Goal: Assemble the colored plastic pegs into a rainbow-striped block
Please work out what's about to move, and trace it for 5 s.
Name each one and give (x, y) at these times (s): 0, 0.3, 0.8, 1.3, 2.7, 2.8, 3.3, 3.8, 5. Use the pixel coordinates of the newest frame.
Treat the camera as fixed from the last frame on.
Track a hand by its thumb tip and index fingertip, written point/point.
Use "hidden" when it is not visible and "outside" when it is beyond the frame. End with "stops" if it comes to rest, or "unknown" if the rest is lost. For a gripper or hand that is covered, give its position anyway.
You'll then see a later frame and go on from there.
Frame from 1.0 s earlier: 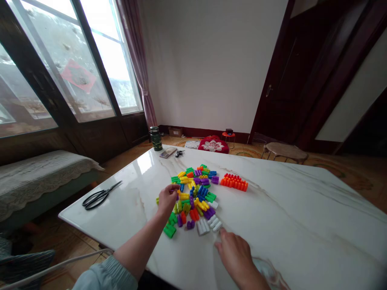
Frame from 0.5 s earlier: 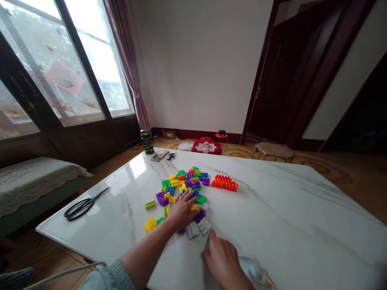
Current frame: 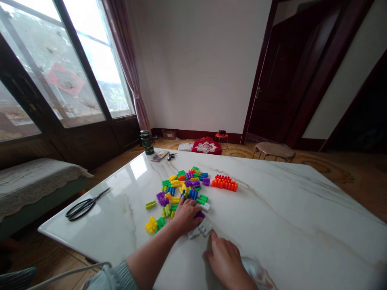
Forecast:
orange peg block: (182, 220) (182, 220) (182, 220) (182, 220) (182, 220) (182, 220) (182, 220) (188, 211) (237, 196)
left hand: (202, 218)/(203, 212) (202, 221)/(202, 216) (211, 242)/(215, 231) (212, 249)/(217, 235) (164, 199)/(162, 189) (165, 199)/(161, 188) (182, 209)/(179, 208) (187, 215)/(191, 208) (214, 242)/(217, 240)
right hand: (213, 254)/(211, 236) (211, 250)/(211, 237) (212, 250)/(210, 239) (214, 250)/(212, 251) (209, 250)/(211, 238) (210, 249)/(212, 238) (209, 249)/(211, 237) (210, 245)/(212, 237) (241, 197)/(239, 194)

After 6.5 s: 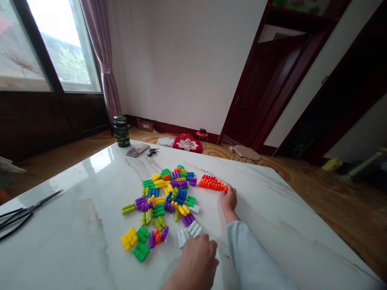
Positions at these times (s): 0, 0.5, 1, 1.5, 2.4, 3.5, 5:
orange peg block: (158, 237) (158, 237) (158, 237) (158, 237) (157, 229) (215, 197) (201, 187)
left hand: (216, 262)/(215, 256) (215, 263)/(214, 257) (205, 246)/(206, 239) (130, 232)/(137, 222) (151, 231)/(156, 231) (212, 248)/(213, 240) (207, 250)/(204, 242)
right hand: (226, 192)/(227, 185) (226, 191)/(226, 187) (222, 195)/(226, 189) (221, 217)/(223, 210) (204, 224)/(202, 219) (216, 199)/(215, 197) (199, 193)/(197, 188)

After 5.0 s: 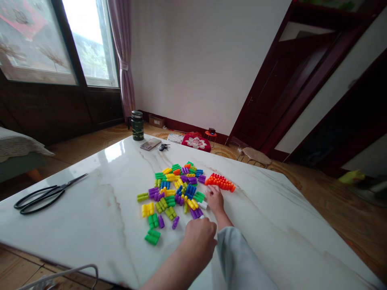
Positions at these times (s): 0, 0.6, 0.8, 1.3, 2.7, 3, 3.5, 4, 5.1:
yellow peg block: hidden hidden hidden (164, 194) (224, 207) (210, 190) (209, 185) (209, 185) hidden
left hand: (215, 243)/(213, 236) (178, 209)/(182, 205) (160, 194)/(163, 188) (165, 194)/(170, 188) (219, 242)/(220, 230) (216, 262)/(213, 248) (227, 242)/(225, 239) (235, 249)/(233, 249) (235, 237)/(238, 231)
right hand: (208, 190)/(206, 185) (216, 212)/(215, 208) (217, 214)/(215, 209) (218, 217)/(213, 212) (225, 204)/(224, 203) (213, 192)/(212, 189) (214, 189)/(213, 188) (211, 193)/(206, 191) (201, 176)/(198, 175)

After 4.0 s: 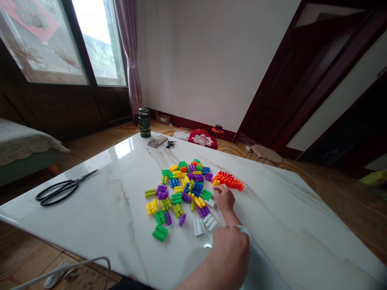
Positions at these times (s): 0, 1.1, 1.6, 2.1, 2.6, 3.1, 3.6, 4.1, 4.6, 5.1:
orange peg block: (193, 164) (193, 164) (193, 161) (249, 181) (250, 190) (245, 189) stops
orange peg block: (183, 169) (183, 169) (183, 169) (183, 169) (183, 169) (183, 169) (183, 169) (183, 169) (183, 167) (221, 206)
left hand: (244, 251)/(242, 251) (245, 239)/(247, 233) (221, 208)/(230, 201) (238, 223)/(249, 220) (244, 230)/(255, 232) (243, 230)/(253, 230) (242, 230)/(252, 232) (238, 221)/(251, 214) (227, 206)/(239, 201) (220, 209)/(222, 198)
right hand: (218, 191)/(213, 189) (208, 174)/(205, 173) (195, 162)/(194, 161) (251, 184)/(250, 180) (250, 191)/(249, 190) (244, 191)/(245, 187) unknown

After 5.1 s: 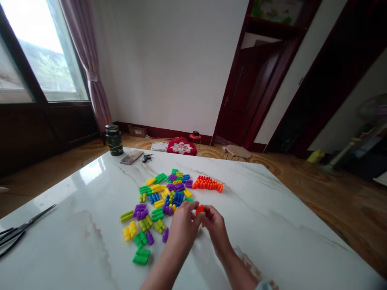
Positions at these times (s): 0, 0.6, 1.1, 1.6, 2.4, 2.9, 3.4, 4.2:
orange peg block: (200, 210) (198, 206) (191, 186) (194, 188) (197, 189) stops
purple peg block: (189, 184) (189, 184) (189, 182) (190, 174) stops
left hand: (199, 214)/(200, 203) (195, 199)/(197, 201) (187, 185)/(189, 183) (193, 183)/(192, 179) (195, 192)/(198, 188) (199, 196)/(198, 196) (200, 196)/(200, 194) (190, 193)/(192, 189)
right hand: (201, 213)/(200, 209) (215, 216)/(211, 211) (217, 218)/(211, 216) (212, 219)/(207, 219) (210, 224)/(206, 224) (208, 225)/(204, 225) (208, 225)/(204, 225) (211, 223)/(205, 222)

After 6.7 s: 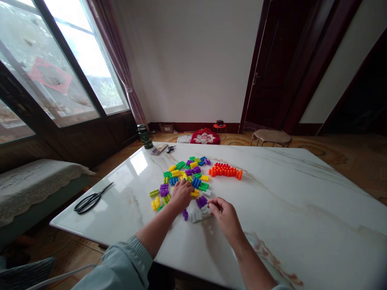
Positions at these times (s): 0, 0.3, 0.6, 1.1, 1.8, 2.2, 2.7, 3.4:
yellow peg block: (195, 193) (196, 188) (211, 194) (226, 190) (215, 176) stops
left hand: (191, 196)/(194, 193) (195, 192)/(196, 188) (209, 200)/(210, 197) (227, 230)/(229, 220) (240, 233)/(246, 233) (241, 232)/(247, 232) (245, 237)/(251, 236) (238, 231)/(242, 231)
right hand: (210, 204)/(207, 204) (210, 202)/(210, 199) (213, 197)/(212, 194) (231, 193)/(228, 187) (218, 178)/(219, 173) (214, 180)/(212, 179) (217, 182)/(213, 179) (216, 182)/(214, 182)

